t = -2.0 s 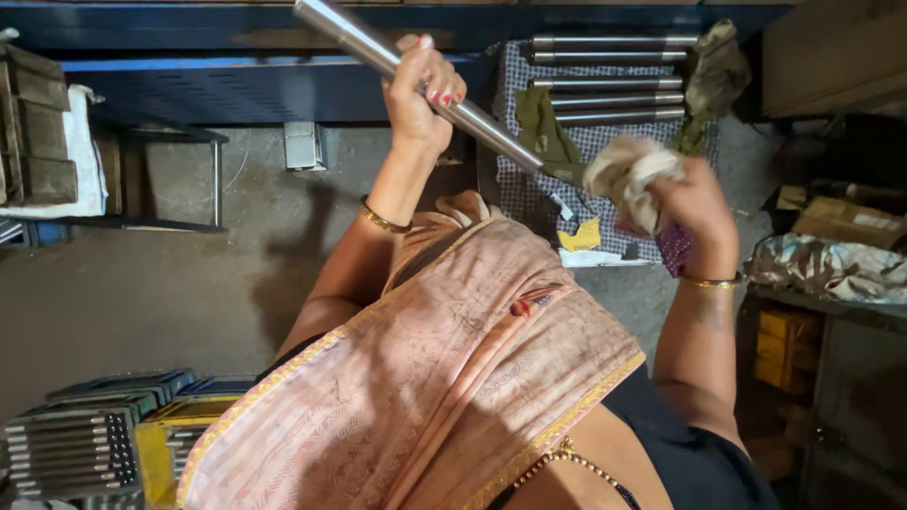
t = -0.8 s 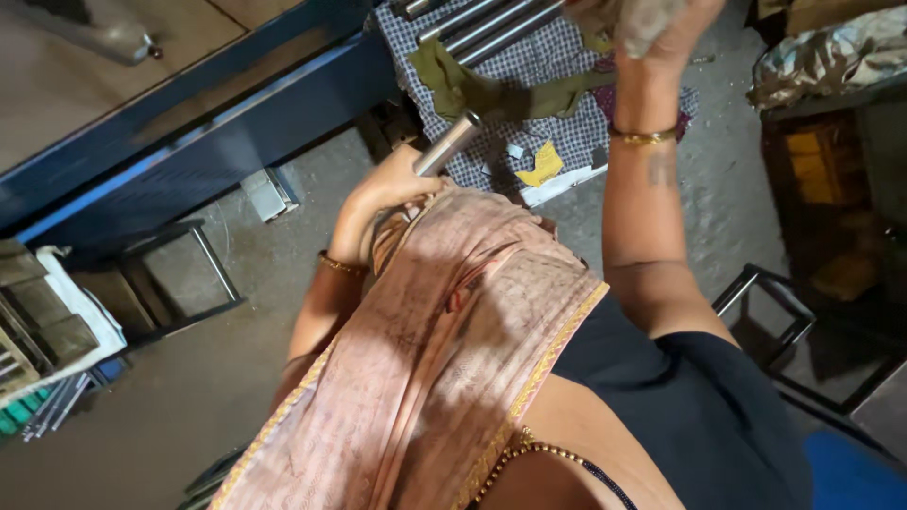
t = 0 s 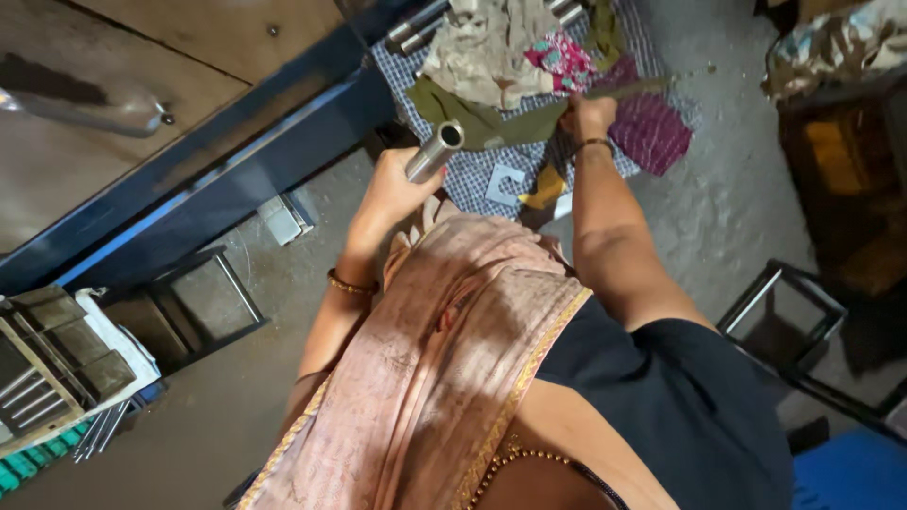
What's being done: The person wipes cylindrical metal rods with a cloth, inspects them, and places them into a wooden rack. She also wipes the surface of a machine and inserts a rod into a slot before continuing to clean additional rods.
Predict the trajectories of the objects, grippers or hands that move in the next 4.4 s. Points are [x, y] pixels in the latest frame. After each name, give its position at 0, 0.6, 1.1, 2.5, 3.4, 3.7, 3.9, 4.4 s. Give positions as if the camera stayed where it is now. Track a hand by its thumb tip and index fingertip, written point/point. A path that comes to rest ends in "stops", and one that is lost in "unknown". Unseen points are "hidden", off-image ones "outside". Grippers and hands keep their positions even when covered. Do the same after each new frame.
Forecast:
shiny steel tube: [424, 166] [407, 148] [422, 70] [144, 163] [189, 167] [187, 154] [179, 174] [245, 154]
olive cloth-wrapped cleaning rod: [553, 111] [571, 97] [501, 49] [374, 62] [359, 141] [383, 162] [407, 153] [453, 144]
left hand: [442, 172]/[433, 173] [440, 152]/[425, 156] [467, 84]/[460, 61] [28, 146]/[74, 150] [42, 185]/[91, 198] [54, 139]/[97, 154] [41, 162]/[86, 179] [175, 118]/[212, 146]
right hand: [569, 84]/[572, 96] [599, 71]/[624, 62] [516, 111]/[524, 83] [522, 93]/[521, 71] [515, 84]/[495, 64] [493, 143]/[475, 104] [544, 117]/[530, 107] [529, 43]/[493, 84]

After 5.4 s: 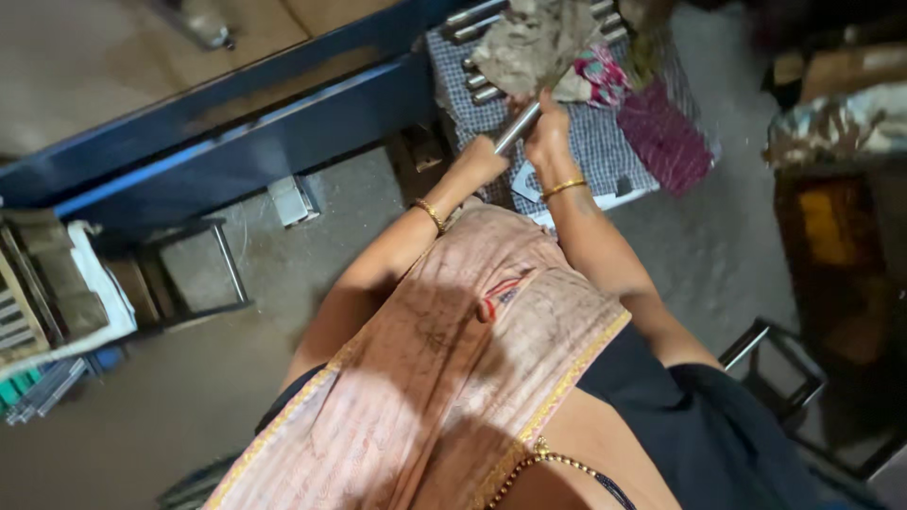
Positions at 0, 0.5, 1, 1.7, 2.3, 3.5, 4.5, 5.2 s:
shiny steel tube: [503, 143] [515, 178] [412, 202] [329, 225] [381, 202] [261, 381] [292, 368] [298, 367]
olive cloth-wrapped cleaning rod: [556, 85] [599, 134] [584, 148] [595, 140] [568, 119] stops
left hand: [504, 158]/[499, 159] [512, 185]/[510, 178] [454, 205]/[445, 195] [363, 209]/[347, 203] [399, 201]/[388, 191] [300, 362]/[287, 354] [331, 348]/[318, 336] [323, 343]/[311, 334]
right hand: [550, 71]/[530, 79] [633, 99]/[624, 98] [670, 106]/[655, 101] [680, 101]/[673, 103] [466, 176]/[449, 117] [318, 381]/[296, 358] [294, 417]/[260, 386] [310, 428]/[279, 402]

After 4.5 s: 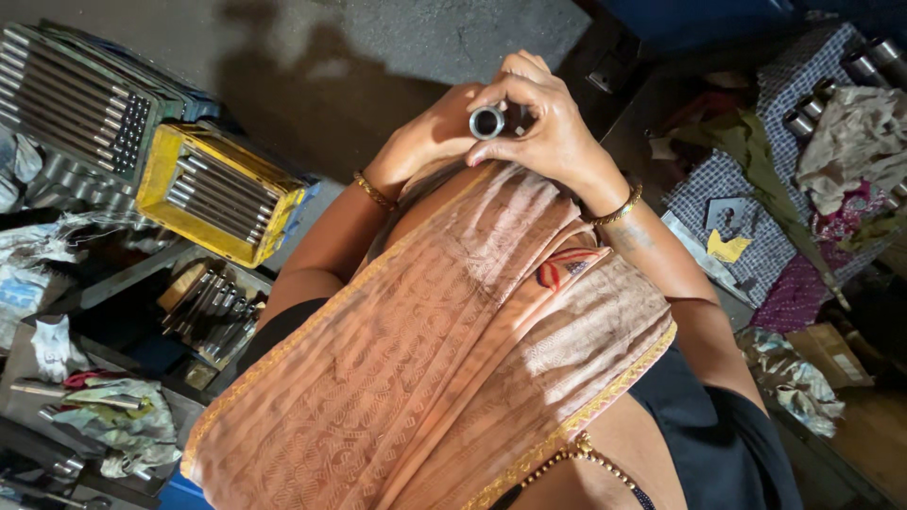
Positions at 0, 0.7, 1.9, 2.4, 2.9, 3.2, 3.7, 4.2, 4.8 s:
shiny steel tube: [486, 120] [485, 125] [408, 50] [463, 101] [463, 124] [460, 123] [448, 113] [415, 82] [443, 110]
left hand: [509, 140]/[506, 117] [499, 126]/[500, 106] [352, 1]/[371, 15] [425, 29]/[440, 54] [466, 65]/[484, 93] [472, 55]/[480, 83] [459, 56]/[468, 70] [384, 0]/[386, 20] [449, 45]/[457, 58]
right hand: [468, 166]/[481, 108] [462, 188]/[470, 139] [550, 129]/[568, 83] [483, 161]/[502, 115] [447, 182]/[453, 121] [446, 184]/[443, 135] [456, 183]/[426, 163] [434, 172]/[428, 134] [433, 150]/[432, 117]

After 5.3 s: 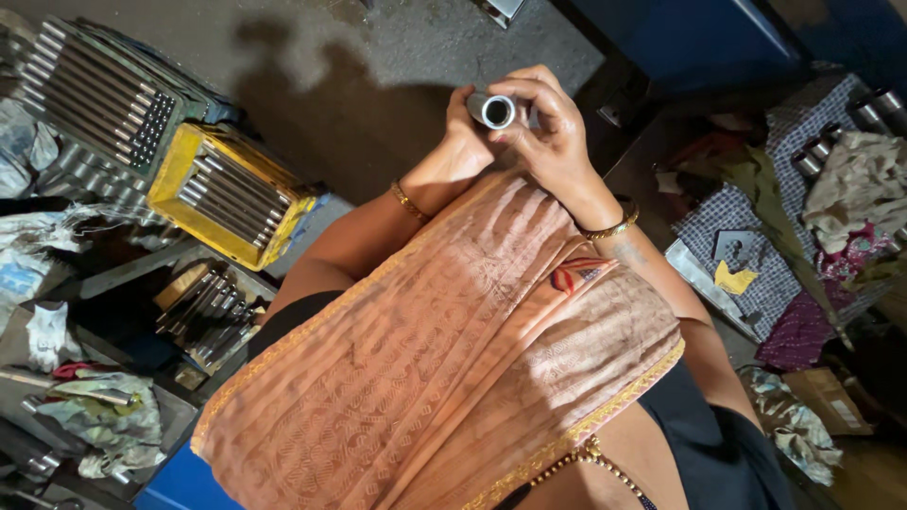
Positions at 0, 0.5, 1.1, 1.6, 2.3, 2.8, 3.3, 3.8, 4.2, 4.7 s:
shiny steel tube: [489, 109] [490, 116] [462, 88] [432, 87] [421, 87] [425, 91] [450, 39] outside [387, 53] outside
left hand: [471, 86]/[504, 92] [493, 76]/[512, 98] [450, 13]/[459, 34] [393, 13]/[397, 43] [395, 33]/[395, 60] [409, 34]/[404, 61] outside outside outside outside
right hand: [489, 130]/[495, 89] [490, 163]/[469, 147] [490, 164]/[472, 141] [484, 149]/[472, 127] [485, 133]/[483, 102] [523, 103]/[521, 114] [519, 72]/[514, 46] [483, 82]/[488, 51] [481, 118]/[476, 77] [483, 35]/[489, 7]

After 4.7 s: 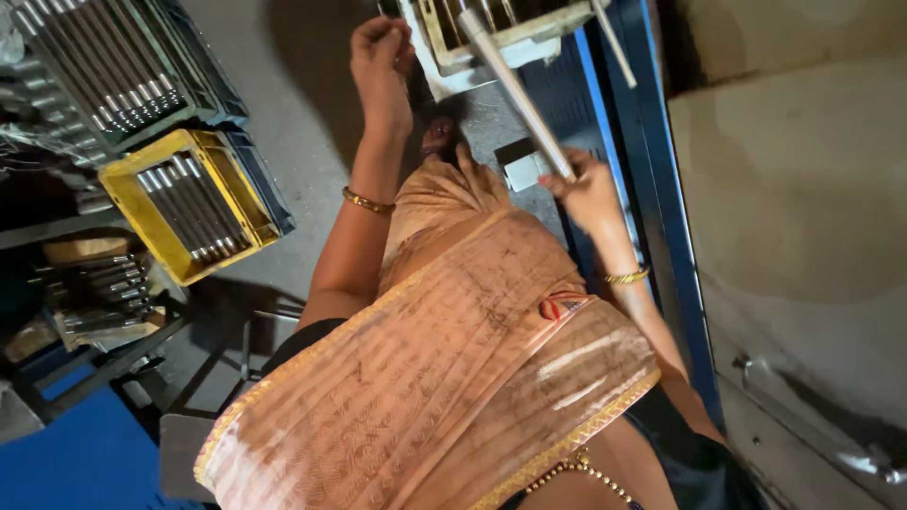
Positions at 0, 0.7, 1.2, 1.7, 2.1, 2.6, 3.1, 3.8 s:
shiny steel tube: [517, 99] [554, 52] [522, 61] outside outside outside outside outside
left hand: [392, 25]/[386, 17] outside outside/[447, 1] [466, 1]/[417, 27] [476, 9]/[419, 33] [476, 16]/[414, 39] [481, 1]/[412, 23] outside/[439, 30]
right hand: [539, 179]/[553, 161] [559, 110]/[574, 76] [531, 131]/[544, 95] [525, 32]/outside [502, 49]/outside [521, 60]/[526, 24] [509, 26]/outside [502, 41]/outside

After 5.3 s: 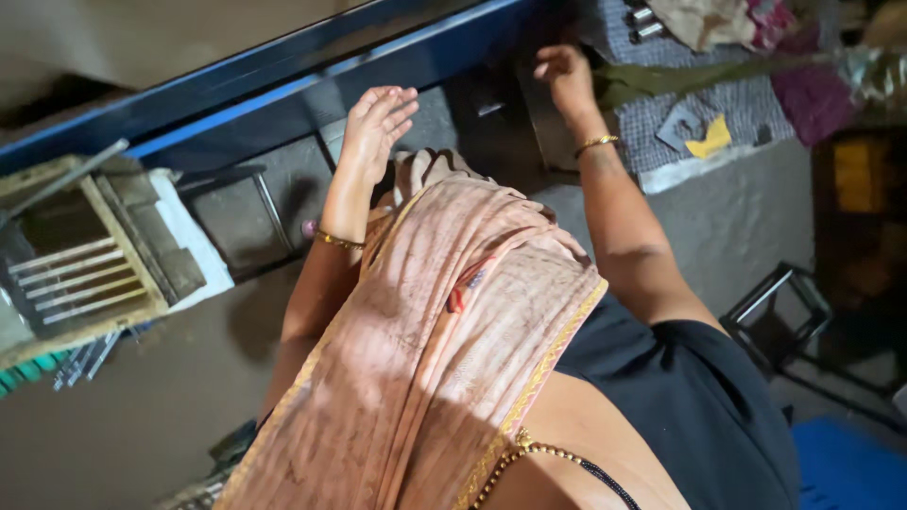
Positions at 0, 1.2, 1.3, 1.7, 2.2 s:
beige rag with pink patch: [716, 21] hidden hidden [397, 157] [435, 152]
left hand: [393, 88]/[398, 91] [395, 130]/[399, 121] [406, 139]/[406, 123] [419, 134]/[420, 113] [425, 121]/[423, 106]

